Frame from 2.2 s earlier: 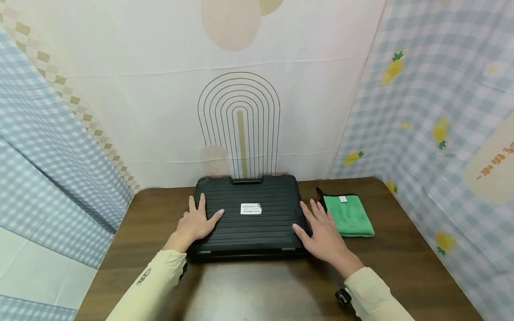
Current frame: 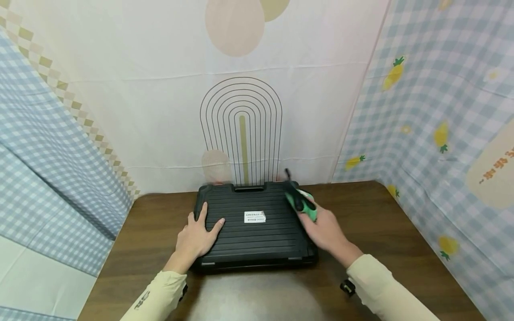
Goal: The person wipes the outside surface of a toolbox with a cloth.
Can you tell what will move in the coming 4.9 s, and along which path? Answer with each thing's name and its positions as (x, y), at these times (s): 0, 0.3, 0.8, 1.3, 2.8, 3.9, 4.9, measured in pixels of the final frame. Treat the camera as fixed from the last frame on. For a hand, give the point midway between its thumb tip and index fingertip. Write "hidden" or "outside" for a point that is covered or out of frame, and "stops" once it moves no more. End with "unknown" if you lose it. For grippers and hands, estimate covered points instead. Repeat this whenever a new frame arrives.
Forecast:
green cloth with black trim: (301, 202) (267, 225) (263, 233) (261, 230) (261, 205) hidden (292, 238)
right hand: (302, 209) (270, 238) (259, 238) (247, 236) (252, 208) unknown

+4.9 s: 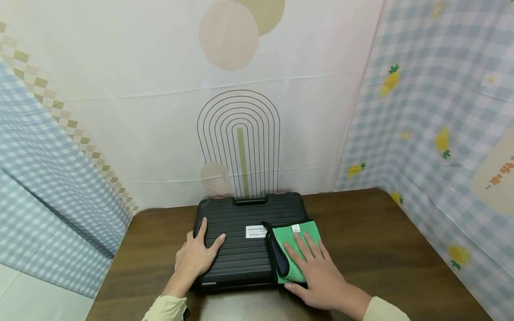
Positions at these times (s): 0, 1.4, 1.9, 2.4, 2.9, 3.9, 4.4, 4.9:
green cloth with black trim: (296, 251) (264, 245) (261, 217) (256, 203) (251, 201) (284, 192) (292, 190) (308, 216)
right hand: (285, 261) (247, 254) (248, 221) (248, 205) (248, 198) (283, 194) (293, 192) (308, 230)

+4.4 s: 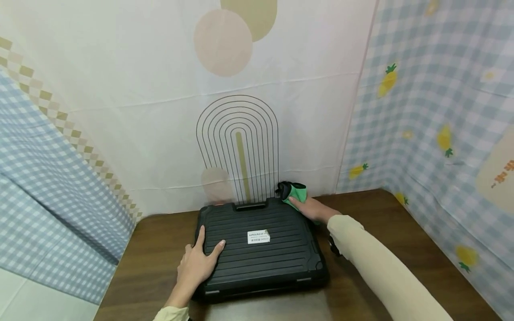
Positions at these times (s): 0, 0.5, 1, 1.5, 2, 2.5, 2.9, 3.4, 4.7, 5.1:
green cloth with black trim: (293, 193) (310, 218) (320, 261) (317, 267) (313, 264) (278, 264) (265, 268) (265, 267) (256, 231) (257, 232)
right hand: (295, 194) (310, 232) (316, 265) (318, 277) (306, 277) (267, 280) (255, 284) (250, 280) (242, 226) (242, 227)

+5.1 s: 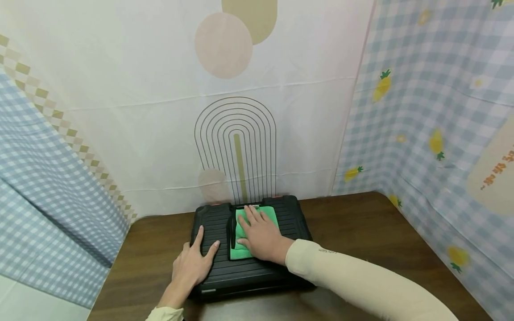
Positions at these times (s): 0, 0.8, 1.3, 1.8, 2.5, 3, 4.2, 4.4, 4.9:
green cloth with black trim: (254, 233) (257, 231) (278, 211) (283, 210) (285, 213) (291, 244) (268, 249) (261, 250) (262, 252)
right hand: (239, 229) (241, 236) (265, 215) (270, 215) (274, 217) (280, 249) (252, 257) (245, 259) (244, 260)

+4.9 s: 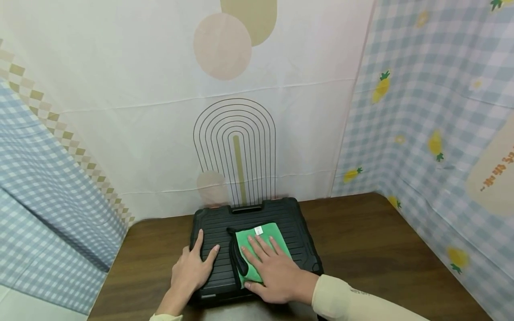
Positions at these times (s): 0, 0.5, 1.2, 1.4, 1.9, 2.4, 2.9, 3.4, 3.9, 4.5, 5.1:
green cloth with black trim: (262, 255) (259, 245) (261, 214) (261, 210) (255, 205) (253, 203) (259, 200) (282, 197) (288, 197) (302, 215) (314, 247)
right hand: (244, 263) (243, 251) (250, 216) (252, 211) (248, 203) (249, 201) (258, 197) (279, 194) (285, 195) (301, 211) (311, 246)

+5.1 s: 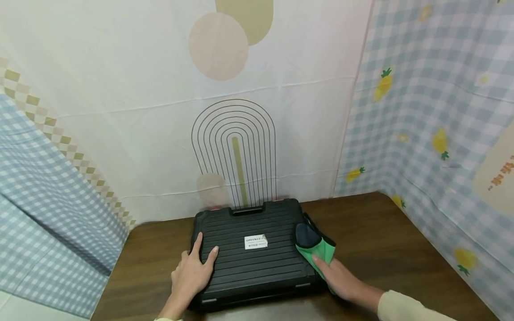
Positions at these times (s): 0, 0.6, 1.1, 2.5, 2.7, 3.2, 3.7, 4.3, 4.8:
green cloth with black trim: (316, 249) (317, 256) (305, 266) (266, 280) (264, 280) (265, 230) (263, 225) (241, 234) (224, 245)
left hand: (211, 239) (211, 239) (211, 239) (211, 240) (211, 239) (208, 240) (235, 243) (244, 228) (212, 234)
right hand: (313, 249) (311, 264) (300, 273) (255, 300) (259, 292) (273, 232) (269, 219) (236, 241) (257, 222)

